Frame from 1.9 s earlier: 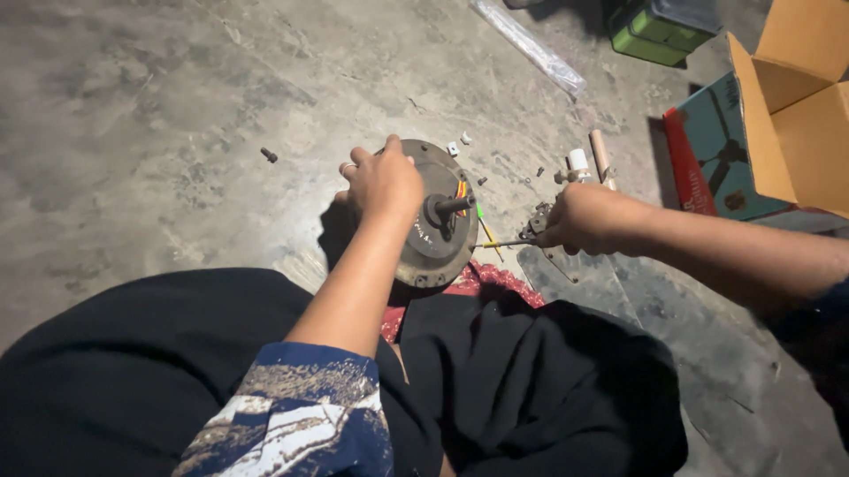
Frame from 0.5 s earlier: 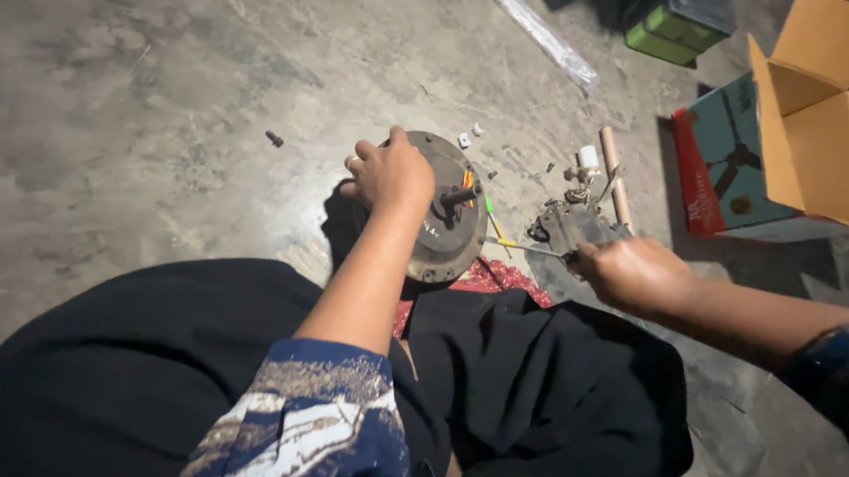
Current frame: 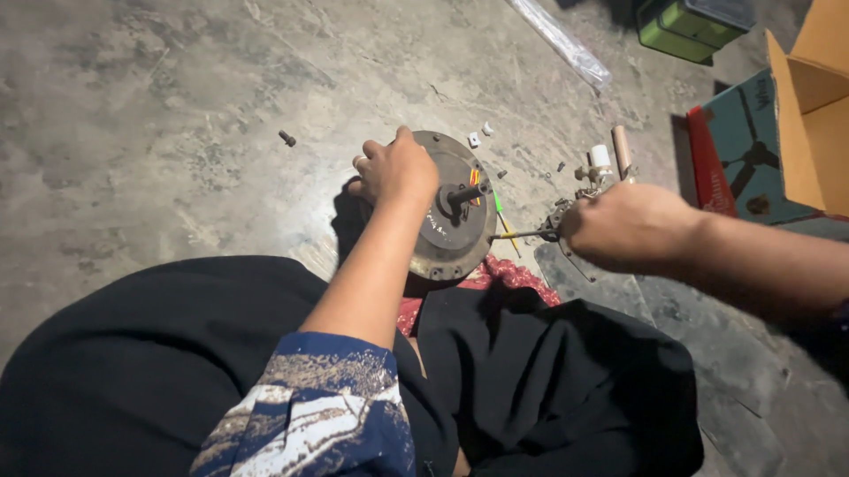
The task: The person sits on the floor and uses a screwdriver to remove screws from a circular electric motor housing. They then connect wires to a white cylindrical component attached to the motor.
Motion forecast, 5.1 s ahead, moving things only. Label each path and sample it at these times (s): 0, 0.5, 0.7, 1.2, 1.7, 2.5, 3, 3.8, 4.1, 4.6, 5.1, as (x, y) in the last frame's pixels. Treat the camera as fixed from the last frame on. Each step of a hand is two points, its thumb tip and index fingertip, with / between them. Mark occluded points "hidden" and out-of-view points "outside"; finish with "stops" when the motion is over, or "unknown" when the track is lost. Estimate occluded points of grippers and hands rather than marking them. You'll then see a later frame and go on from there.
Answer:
round metal fan motor housing: (438, 207) (449, 210) (451, 209) (444, 209) (439, 213) (450, 225) (450, 225) (450, 225) (455, 221) (452, 207) (459, 194)
black-handled screwdriver: (552, 233) (554, 245) (553, 245) (564, 253) (577, 220) (532, 212) (545, 186) (508, 197) (489, 218) (509, 186) (525, 172)
short dark bolt: (287, 138) (287, 138) (287, 138) (287, 138) (287, 138) hidden hidden hidden (357, 167) hidden hidden
left hand: (419, 153)/(406, 139) (439, 155)/(424, 132) (438, 157)/(428, 131) (422, 152)/(414, 135) (407, 153)/(393, 141) (333, 165)/(324, 161) (280, 143)/(279, 134) (328, 164)/(317, 165) (345, 157)/(350, 154) (339, 181)/(343, 178) (329, 153)/(334, 157)
right hand: (593, 230)/(602, 226) (579, 260)/(586, 260) (553, 254)/(578, 252) (577, 261)/(587, 271) (579, 223)/(577, 237) (523, 212)/(508, 220) (538, 188)/(525, 187) (499, 199)/(500, 213) (484, 221)/(475, 237) (499, 191)/(496, 193) (516, 180)/(506, 181)

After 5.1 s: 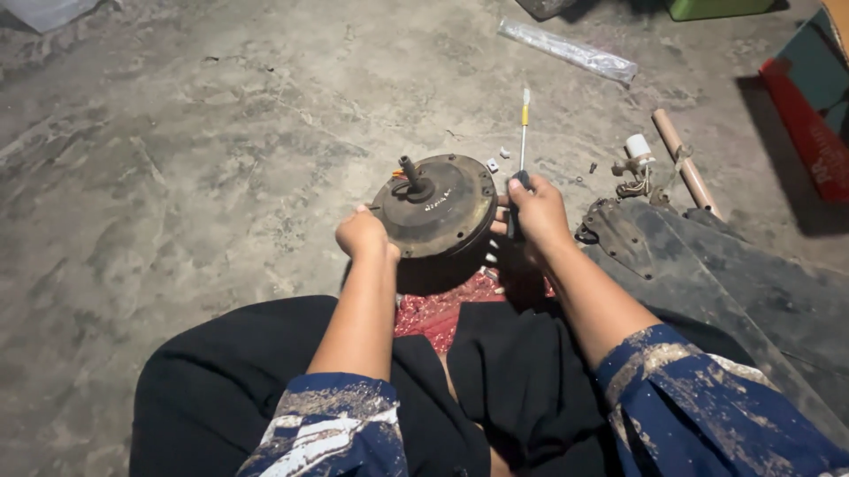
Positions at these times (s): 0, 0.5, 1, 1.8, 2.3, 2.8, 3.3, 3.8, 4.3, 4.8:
black-handled screwdriver: (521, 172) (523, 163) (515, 152) (530, 187) (527, 189) (525, 187) (522, 182) (526, 203) (555, 182) (567, 177)
left hand: (361, 206)/(368, 208) (376, 206)/(383, 208) (373, 190)/(382, 189) (474, 230)/(473, 222) (488, 241)/(487, 237) (485, 242)/(487, 238) stops
right hand: (513, 182)/(507, 186) (514, 171)/(507, 172) (508, 156)/(494, 157) (530, 185)/(518, 189) (527, 187)/(517, 191) (522, 186)/(513, 191) (519, 185)/(508, 189) (528, 220)/(535, 203) (566, 180)/(586, 144) (578, 167)/(595, 132)

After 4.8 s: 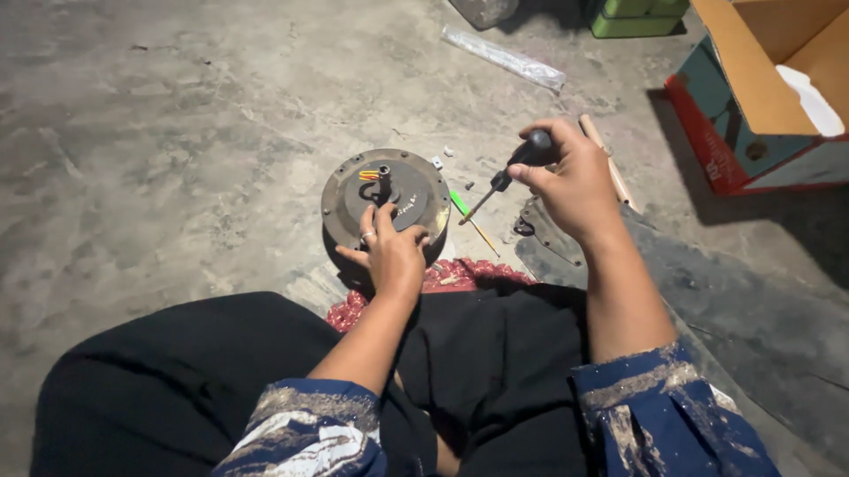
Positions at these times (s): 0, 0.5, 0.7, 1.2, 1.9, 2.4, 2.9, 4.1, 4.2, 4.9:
black-handled screwdriver: (503, 180) (504, 181) (502, 183) (500, 188) (480, 190) (484, 185) stops
right hand: (512, 171)/(525, 140) (509, 174)/(521, 139) (508, 177)/(518, 142) (501, 180)/(511, 146) (491, 179)/(500, 156) (497, 175)/(508, 152) stops

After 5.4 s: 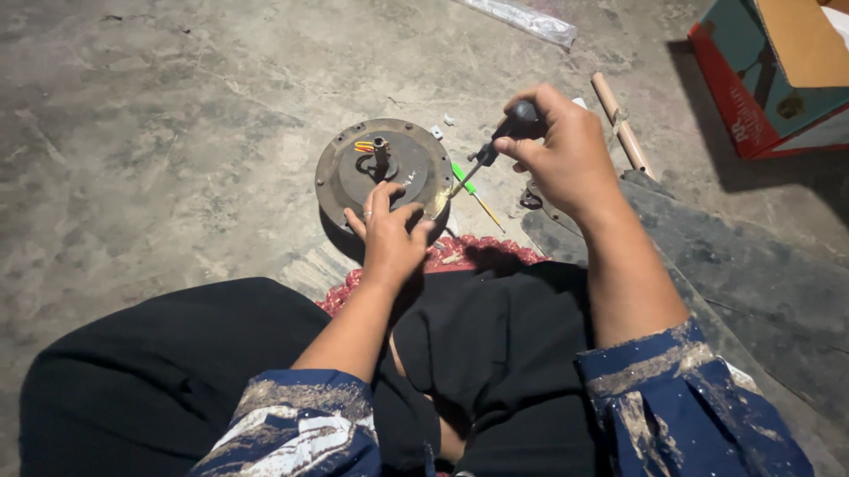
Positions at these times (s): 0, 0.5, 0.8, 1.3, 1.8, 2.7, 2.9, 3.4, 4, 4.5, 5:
round metal fan motor housing: (383, 179) (383, 178) (382, 181) (383, 189) (371, 199) (368, 197) (371, 195) (370, 192) stops
black-handled screwdriver: (488, 154) (487, 154) (486, 157) (486, 161) (492, 141) (472, 136) (468, 154) (475, 161) (471, 164) (448, 162) (469, 166)
left hand: (429, 227)/(423, 215) (422, 228)/(423, 223) (381, 176)/(365, 150) (385, 172)/(385, 151) (375, 172)/(363, 163) (379, 174)/(377, 157) (382, 175)/(378, 156) (381, 172)/(382, 155) stops
right hand: (500, 143)/(511, 115) (499, 145)/(508, 115) (499, 144)/(511, 116) (503, 146)/(511, 120) (508, 122)/(528, 103) (475, 107)/(507, 102) (465, 135)/(503, 114) (473, 125)/(501, 142) (473, 129)/(491, 131) (469, 153)/(459, 117) (475, 159)/(487, 124)

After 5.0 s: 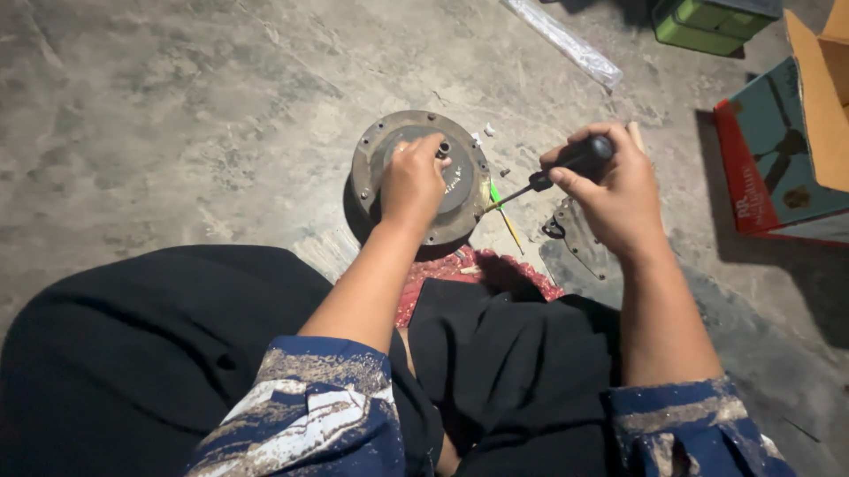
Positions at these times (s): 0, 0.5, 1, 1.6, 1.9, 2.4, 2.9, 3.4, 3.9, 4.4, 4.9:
black-handled screwdriver: (541, 180) (571, 179) (562, 179) (558, 178) (555, 176) (556, 175) (551, 179) (539, 195) (536, 196) (545, 194) (549, 176)
right hand: (550, 175)/(574, 144) (592, 176)/(610, 140) (588, 173)/(608, 140) (583, 171)/(602, 136) (582, 167)/(601, 135) (581, 166)/(600, 132) (570, 172)/(585, 135) (547, 195)/(567, 167) (535, 174)/(568, 167) (577, 185)/(577, 158) (571, 162)/(575, 149)

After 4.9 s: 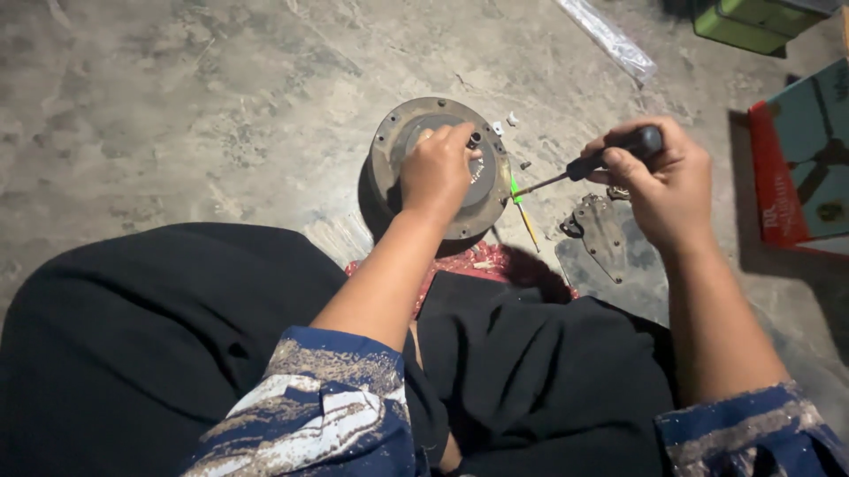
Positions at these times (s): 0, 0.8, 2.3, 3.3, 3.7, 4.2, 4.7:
round metal fan motor housing: (440, 168) (439, 165) (444, 159) (444, 159) (443, 158) (442, 158) (450, 151)
black-handled screwdriver: (580, 168) (563, 176) (562, 193) (569, 177) (543, 181) (530, 188) (500, 196)
left hand: (471, 150)/(471, 136) (463, 145)/(472, 127) (456, 135)/(469, 112) (459, 136)/(472, 115) (459, 135)/(471, 113) (463, 139)/(473, 119) (465, 140)/(472, 123)
right hand: (606, 154)/(611, 140) (592, 159)/(598, 141) (599, 161)/(612, 164) (609, 139)/(623, 148) (550, 169)/(588, 111) (559, 189)/(542, 148) (529, 196)/(526, 176)

